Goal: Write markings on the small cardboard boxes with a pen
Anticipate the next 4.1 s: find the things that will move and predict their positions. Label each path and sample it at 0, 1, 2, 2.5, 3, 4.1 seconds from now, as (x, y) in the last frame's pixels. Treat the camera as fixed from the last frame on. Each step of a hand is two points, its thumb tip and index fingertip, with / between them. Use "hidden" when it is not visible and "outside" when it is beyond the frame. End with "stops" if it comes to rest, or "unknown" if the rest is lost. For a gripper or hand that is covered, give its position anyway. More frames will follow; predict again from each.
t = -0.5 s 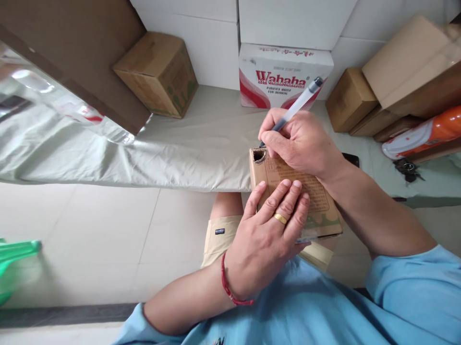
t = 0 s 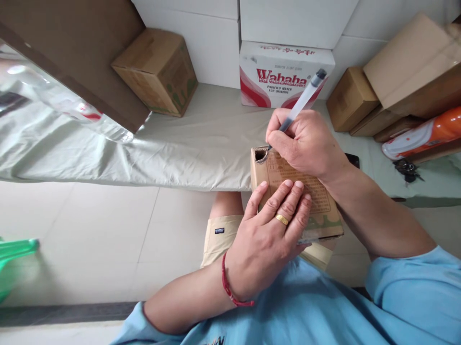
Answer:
small coconut-print cardboard box: (297, 196) (295, 197) (294, 192) (227, 184) (226, 202) (347, 105)
black and clear pen: (297, 108) (290, 119) (304, 149) (308, 157) stops
left hand: (316, 239)/(310, 197) (316, 241)/(309, 198) (295, 237)/(305, 203) (164, 208)/(179, 179) unknown
right hand: (262, 138)/(278, 143) (257, 144)/(262, 150) (315, 135)/(318, 139) (286, 180)/(280, 185) (278, 225)/(269, 185) (322, 124)/(379, 114)

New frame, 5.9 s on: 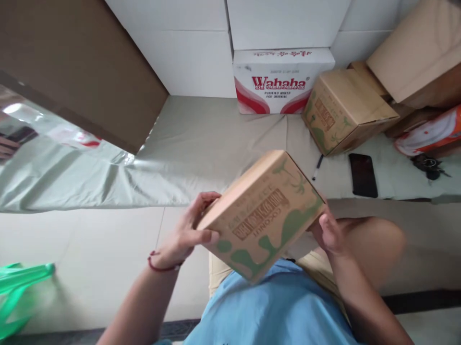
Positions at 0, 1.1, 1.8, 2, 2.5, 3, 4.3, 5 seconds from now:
small coconut-print cardboard box marked 2422: (261, 215) (265, 214) (274, 222) (283, 220) (279, 213) (266, 208) (252, 178) (251, 178)
black and clear pen: (318, 167) (318, 167) (318, 167) (318, 167) (318, 167) (318, 167) (369, 192) (325, 223)
left hand: (219, 231)/(219, 197) (207, 215)/(234, 208) (212, 219)/(237, 217) (220, 229)/(231, 213) (238, 236)/(233, 210) (234, 227)/(230, 200) (270, 222)/(282, 188) (275, 219)/(284, 180)
right hand: (322, 212)/(310, 195) (320, 257)/(336, 224) (323, 232)/(337, 205) (341, 218)/(346, 197) (334, 220)/(325, 220) (317, 220)/(317, 228) (354, 184)/(355, 187) (302, 215)/(300, 216)

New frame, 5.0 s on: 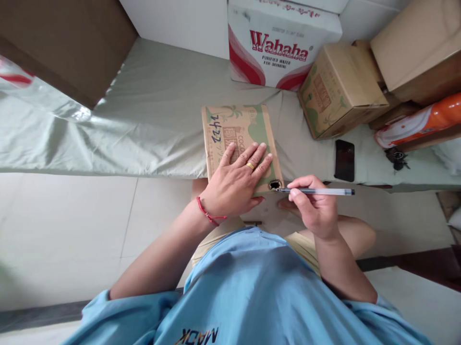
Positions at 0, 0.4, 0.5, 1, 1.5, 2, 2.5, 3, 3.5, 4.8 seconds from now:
black and clear pen: (316, 192) (304, 192) (308, 190) (311, 190) (307, 191) (305, 192) (317, 193) (318, 190) (315, 190) (308, 151)
left hand: (261, 194)/(275, 156) (262, 194)/(274, 157) (262, 194)/(274, 156) (262, 195)/(274, 156) (261, 195)/(272, 156) (262, 195)/(272, 156) (261, 195)/(272, 156) (262, 195)/(273, 156) (261, 195)/(273, 156) (184, 184)/(213, 182)
right hand: (291, 188)/(288, 190) (280, 186)/(278, 186) (285, 184)/(283, 185) (285, 184)/(283, 185) (282, 187)/(279, 188) (283, 188)/(280, 192) (290, 188)/(287, 194) (293, 183)/(289, 185) (293, 184)/(289, 187) (275, 204)/(265, 186)

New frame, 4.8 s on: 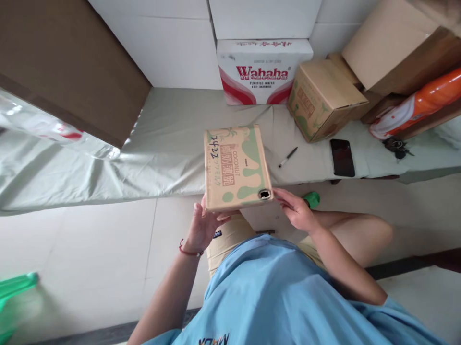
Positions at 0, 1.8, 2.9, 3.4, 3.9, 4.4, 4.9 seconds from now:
small coconut-print cardboard box marked 2422: (236, 168) (250, 149) stops
black smartphone: (342, 157) (342, 157) (294, 189) (283, 190) (320, 173) (353, 155) (351, 155)
left hand: (196, 198)/(221, 194) (234, 172)/(237, 170) (247, 193)/(246, 176) (247, 193)/(246, 176) (243, 197)/(230, 177) (214, 182)/(224, 187) (239, 178)/(237, 178)

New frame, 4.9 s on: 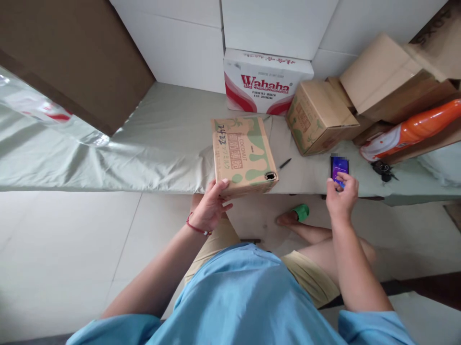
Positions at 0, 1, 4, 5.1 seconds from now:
small coconut-print cardboard box: (321, 117) (321, 117) (315, 116) (273, 212)
small coconut-print cardboard box marked 2422: (243, 156) (230, 169) (133, 71) (133, 71)
left hand: (228, 182)/(227, 182) (196, 168)/(205, 114) (192, 192)/(189, 186) (227, 216)/(231, 185)
right hand: (329, 180)/(337, 174) (259, 215)/(262, 187) (332, 139)/(357, 130) (317, 237)/(309, 211)

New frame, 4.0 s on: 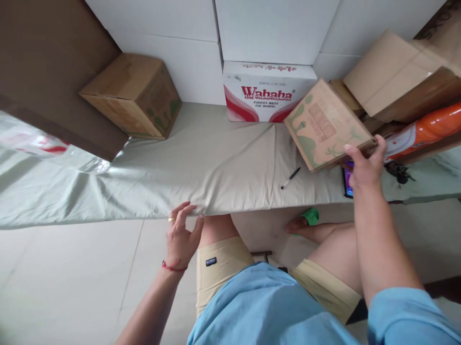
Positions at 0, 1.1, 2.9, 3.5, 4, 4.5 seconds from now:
small coconut-print cardboard box: (328, 127) (297, 244) (273, 249) (249, 252) (271, 243) (264, 254)
left hand: (200, 214)/(196, 207) (246, 250)/(242, 206) (213, 246)/(220, 216) (197, 281)/(208, 264) (196, 276)/(212, 235) (211, 300)/(201, 241)
right hand: (344, 147)/(370, 134) (342, 257)/(326, 224) (337, 243)/(321, 213) outside/(295, 289) (332, 227)/(311, 209) (318, 257)/(323, 219)

